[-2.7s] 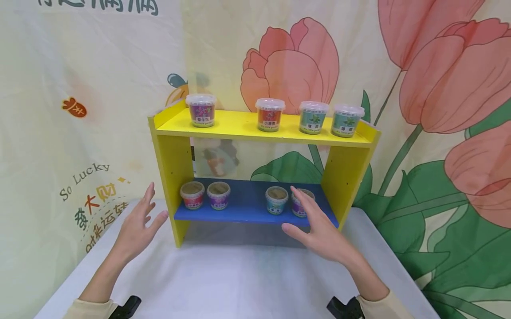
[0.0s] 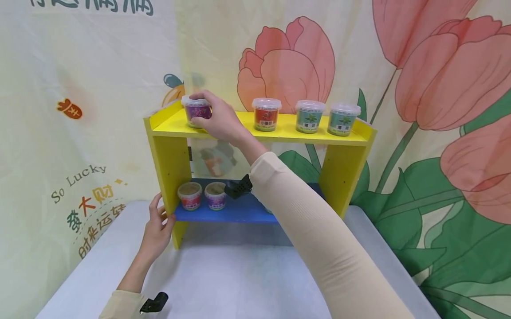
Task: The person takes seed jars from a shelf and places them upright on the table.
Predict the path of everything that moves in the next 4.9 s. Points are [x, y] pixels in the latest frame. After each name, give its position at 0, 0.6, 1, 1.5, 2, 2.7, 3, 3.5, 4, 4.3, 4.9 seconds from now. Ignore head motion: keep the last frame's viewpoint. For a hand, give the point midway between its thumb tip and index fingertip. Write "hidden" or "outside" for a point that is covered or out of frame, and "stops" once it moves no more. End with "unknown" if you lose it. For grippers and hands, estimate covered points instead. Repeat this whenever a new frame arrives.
purple-label seed jar with clear lid: [197, 111] [199, 114] [204, 122] [210, 153] [212, 189] [207, 217] [204, 224] [197, 238] [195, 243] [194, 246] [190, 254]
right hand: [187, 108] [191, 113] [196, 123] [201, 154] [204, 192] [197, 221] [196, 228] [187, 241] [186, 247] [186, 251] [182, 258]

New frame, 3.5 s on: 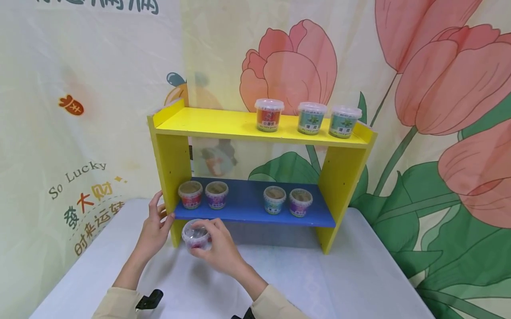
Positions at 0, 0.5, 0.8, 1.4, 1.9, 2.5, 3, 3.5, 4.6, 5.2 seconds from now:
purple-label seed jar with clear lid: [197, 237] [195, 242] [194, 245] [189, 253] [188, 257] stops
right hand: [187, 240] [186, 246] [186, 250] [181, 257] [180, 260] [184, 261] [207, 228] [241, 167] [262, 111] [261, 115]

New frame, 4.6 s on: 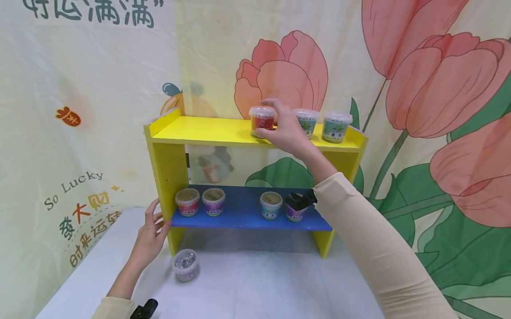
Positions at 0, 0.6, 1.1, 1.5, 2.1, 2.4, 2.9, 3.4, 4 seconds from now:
red-label seed jar with clear lid: [262, 122] [262, 123] [258, 124] [255, 128] [249, 156] [245, 161] [239, 177] [233, 193] [225, 213]
right hand: [256, 117] [254, 122] [250, 124] [247, 129] [243, 157] [238, 162] [235, 178] [226, 196] [216, 217]

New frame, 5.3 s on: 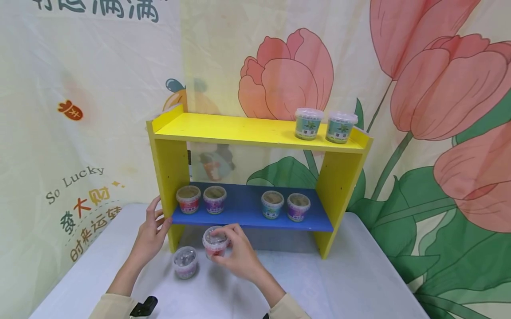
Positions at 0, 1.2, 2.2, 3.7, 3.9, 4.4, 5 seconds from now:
red-label seed jar with clear lid: [216, 243] [212, 259] stops
right hand: [207, 247] [203, 264] [204, 268] [275, 176] [288, 155] [315, 126] [302, 122]

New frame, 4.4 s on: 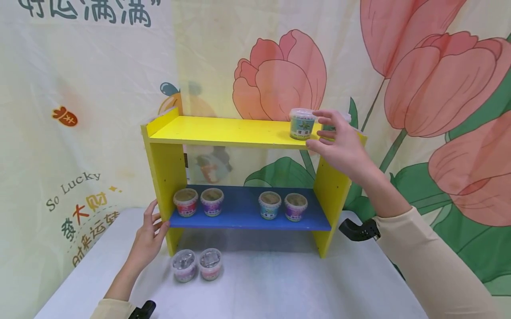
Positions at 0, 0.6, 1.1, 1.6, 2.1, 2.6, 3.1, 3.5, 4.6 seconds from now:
teal-label seed jar with clear lid: [303, 124] [302, 124] [298, 124] [295, 125] [291, 127] [284, 131] [283, 141] [280, 153] [267, 194]
right hand: [308, 126] [296, 122] [292, 122] [290, 124] [286, 127] [279, 133] [278, 142] [275, 155] [262, 198]

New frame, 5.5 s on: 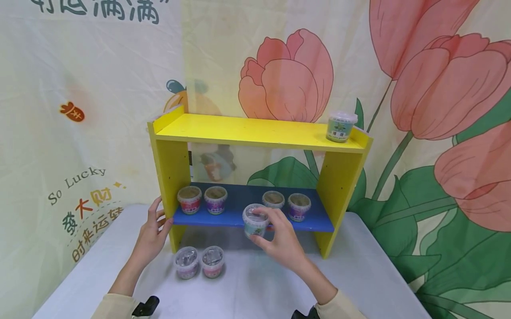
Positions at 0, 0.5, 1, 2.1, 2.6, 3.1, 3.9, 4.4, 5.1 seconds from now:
teal-label seed jar with clear lid: [255, 222] [251, 233] [246, 243] [240, 254] [238, 260] stops
right hand: [250, 226] [246, 237] [240, 247] [234, 259] [232, 263] [232, 266] [245, 260] [276, 211] [331, 136]

